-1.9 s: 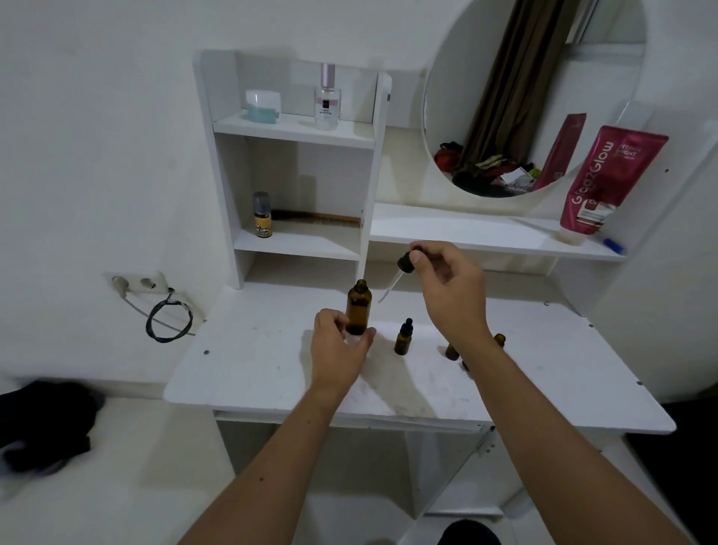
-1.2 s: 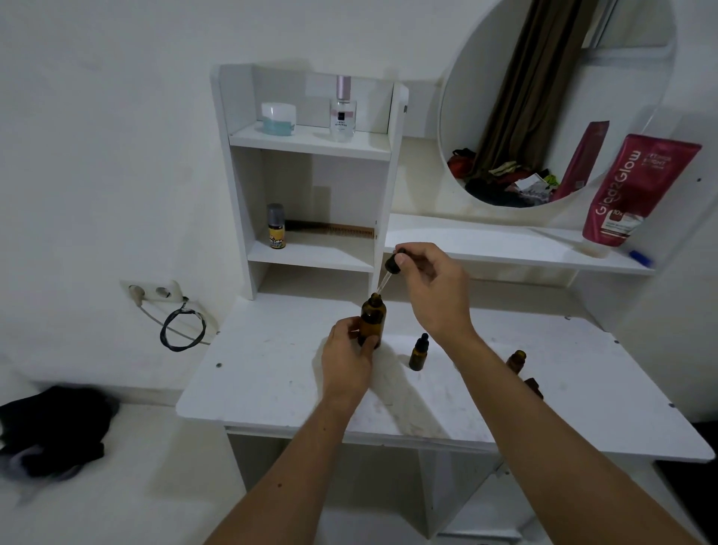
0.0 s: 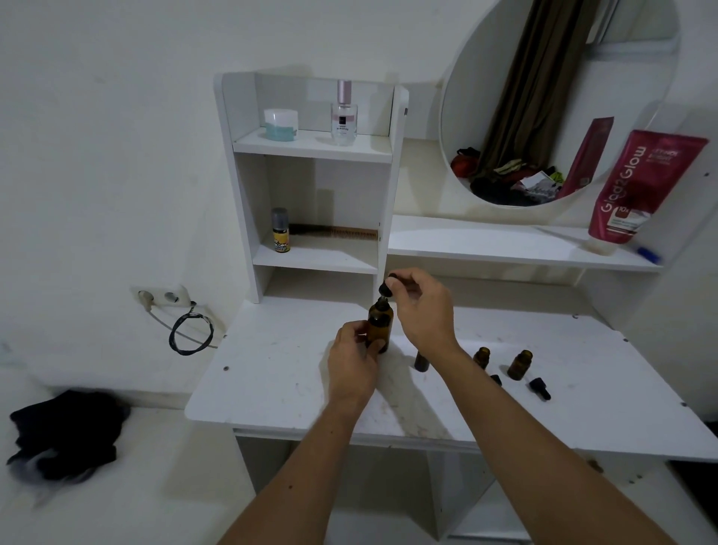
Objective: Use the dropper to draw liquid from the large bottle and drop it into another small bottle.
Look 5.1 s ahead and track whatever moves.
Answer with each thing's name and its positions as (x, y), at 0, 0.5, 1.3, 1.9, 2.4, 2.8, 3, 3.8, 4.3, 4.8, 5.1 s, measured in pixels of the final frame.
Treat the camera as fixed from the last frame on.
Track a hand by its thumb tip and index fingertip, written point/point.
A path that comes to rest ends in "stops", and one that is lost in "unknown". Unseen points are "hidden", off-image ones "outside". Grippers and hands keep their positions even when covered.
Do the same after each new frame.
large glass dropper with black cap: (386, 289) (462, 265) (513, 325) (497, 334) (495, 336) (505, 328) (510, 312) (406, 260) (382, 299) stops
left hand: (373, 340)/(366, 324) (386, 348)/(364, 334) (488, 364)/(470, 344) (485, 363)/(480, 354) (482, 364)/(477, 353) (486, 365)/(468, 348) (474, 382)/(463, 365) (389, 339)/(364, 315) (385, 341)/(369, 320) (379, 346)/(352, 322) (399, 364)/(388, 350)
right hand: (394, 281)/(390, 276) (476, 258)/(473, 250) (526, 320)/(524, 314) (509, 327)/(501, 322) (507, 329)/(499, 327) (519, 322)/(513, 315) (525, 308)/(520, 299) (418, 255)/(414, 247) (388, 290)/(384, 283) (424, 298)/(425, 285) (503, 355)/(503, 346)

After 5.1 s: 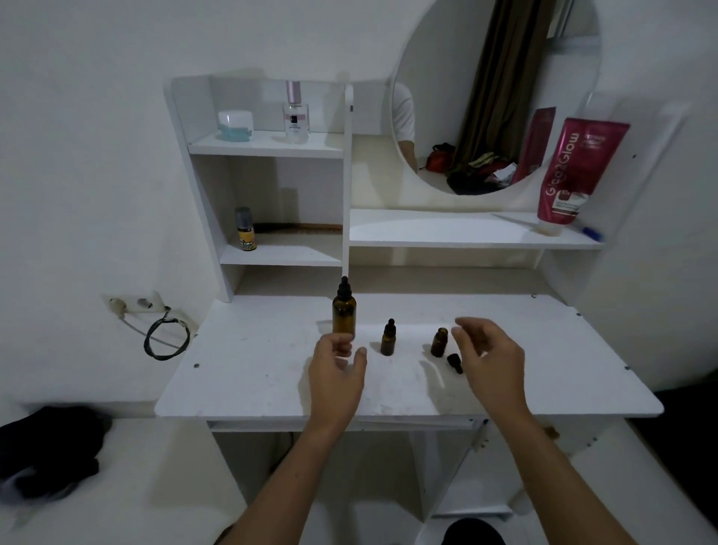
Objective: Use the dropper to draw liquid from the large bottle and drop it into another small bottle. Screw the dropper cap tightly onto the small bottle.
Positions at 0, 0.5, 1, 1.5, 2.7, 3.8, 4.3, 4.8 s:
small black dropper cap: (454, 362) (456, 361) (475, 342) (467, 321) (444, 329) stops
left hand: (363, 348)/(351, 336) (437, 358)/(424, 333) (444, 346)/(440, 333) stops
right hand: (457, 333)/(458, 324) (458, 368)/(463, 370) (486, 351)/(487, 340) (478, 323)/(474, 311) (439, 328)/(446, 317) (446, 330)/(441, 312) (445, 332)/(439, 326) (445, 332)/(441, 325)

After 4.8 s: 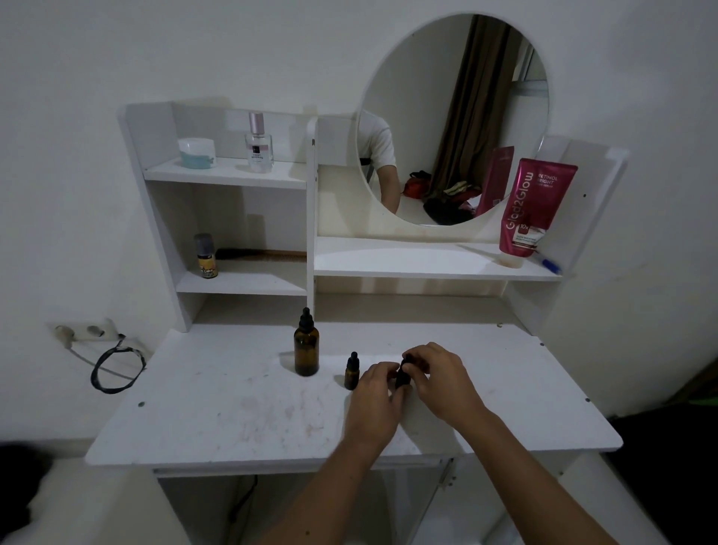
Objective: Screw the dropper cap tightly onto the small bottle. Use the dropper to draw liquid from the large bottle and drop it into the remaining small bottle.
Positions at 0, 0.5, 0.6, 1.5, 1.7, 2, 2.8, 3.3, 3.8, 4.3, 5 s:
large glass dropper with black cap: (306, 320) (306, 320) (306, 320) (306, 325) (305, 325) (306, 314) (459, 317) (479, 335) (456, 352) (457, 349) (474, 331)
left hand: (404, 381)/(400, 366) (349, 397)/(346, 386) (325, 384)/(317, 378) (308, 362)/(300, 346) (307, 362)/(299, 345) (307, 365)/(298, 345) (398, 410)/(394, 391) (448, 384)/(429, 357) (445, 376)/(445, 366) (441, 375)/(441, 367) (440, 400)/(427, 374)
right hand: (408, 365)/(404, 358) (389, 338)/(391, 325) (370, 334)/(371, 322) (311, 311)/(307, 314) (309, 309)/(305, 314) (311, 301)/(306, 301) (470, 309)/(467, 298) (492, 329)/(488, 321) (465, 345)/(459, 345) (466, 343)/(460, 345) (484, 327)/(479, 319)

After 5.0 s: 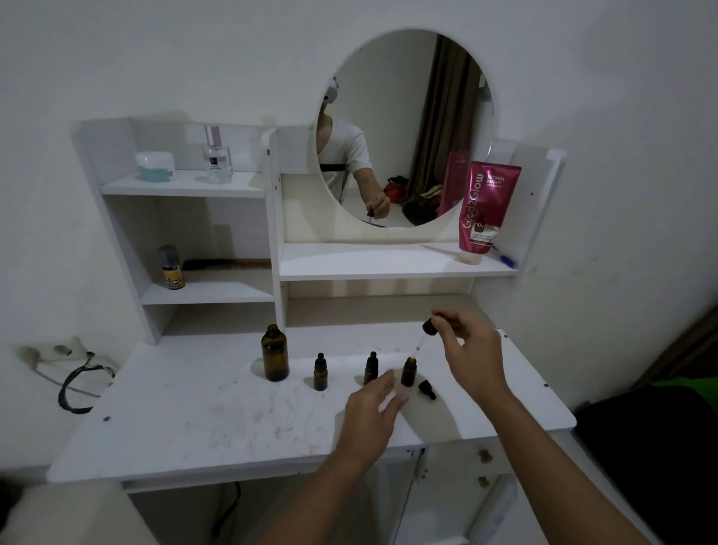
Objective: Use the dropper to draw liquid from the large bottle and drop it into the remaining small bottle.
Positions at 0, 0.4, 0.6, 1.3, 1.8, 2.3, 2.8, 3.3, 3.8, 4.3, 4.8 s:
large glass dropper with black cap: (431, 326) (373, 306) (316, 297) (276, 300) (270, 328) (268, 314) (334, 293) (444, 330) (427, 338) (419, 341) (418, 344)
left hand: (404, 394)/(393, 370) (287, 393)/(273, 379) (259, 373)/(238, 357) (273, 369)/(266, 354) (271, 369)/(265, 353) (270, 369)/(263, 354) (277, 386)/(257, 368) (400, 397)/(392, 364) (413, 375)/(404, 357) (409, 371)/(409, 360) (406, 370)/(405, 358)
right hand: (439, 321)/(435, 314) (382, 299)/(381, 292) (327, 292)/(325, 282) (283, 292)/(280, 286) (275, 319)/(272, 321) (275, 306)/(268, 302) (346, 286)/(342, 276) (454, 325)/(451, 314) (436, 332)/(432, 325) (426, 334)/(420, 332) (425, 337)/(420, 337)

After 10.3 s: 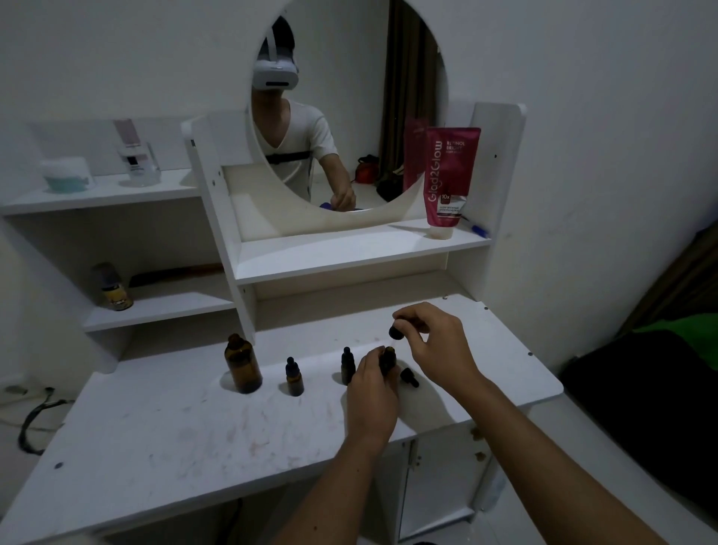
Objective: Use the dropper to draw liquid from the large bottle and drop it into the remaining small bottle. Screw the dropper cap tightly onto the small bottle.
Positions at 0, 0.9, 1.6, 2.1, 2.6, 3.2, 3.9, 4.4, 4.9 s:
large glass dropper with black cap: (397, 331) (315, 314) (240, 299) (234, 334) stops
small black dropper cap: (409, 378) (409, 378) (409, 378) (409, 378) (409, 378) (409, 378) (408, 376) (430, 352) (400, 342)
left hand: (392, 364)/(390, 352) (274, 425)/(277, 412) (248, 382)/(232, 361) (240, 384)/(230, 363) (239, 384)/(229, 364) (250, 405)/(223, 380) (389, 390)/(369, 359) (395, 365)/(387, 349) (395, 364)/(391, 350)
right hand: (402, 322)/(396, 319) (320, 305)/(318, 295) (242, 289)/(240, 280) (234, 323)/(230, 312) (233, 329)/(234, 314) (278, 362)/(280, 343) (411, 385)/(418, 380) (440, 354)/(440, 344) (409, 341)/(405, 328)

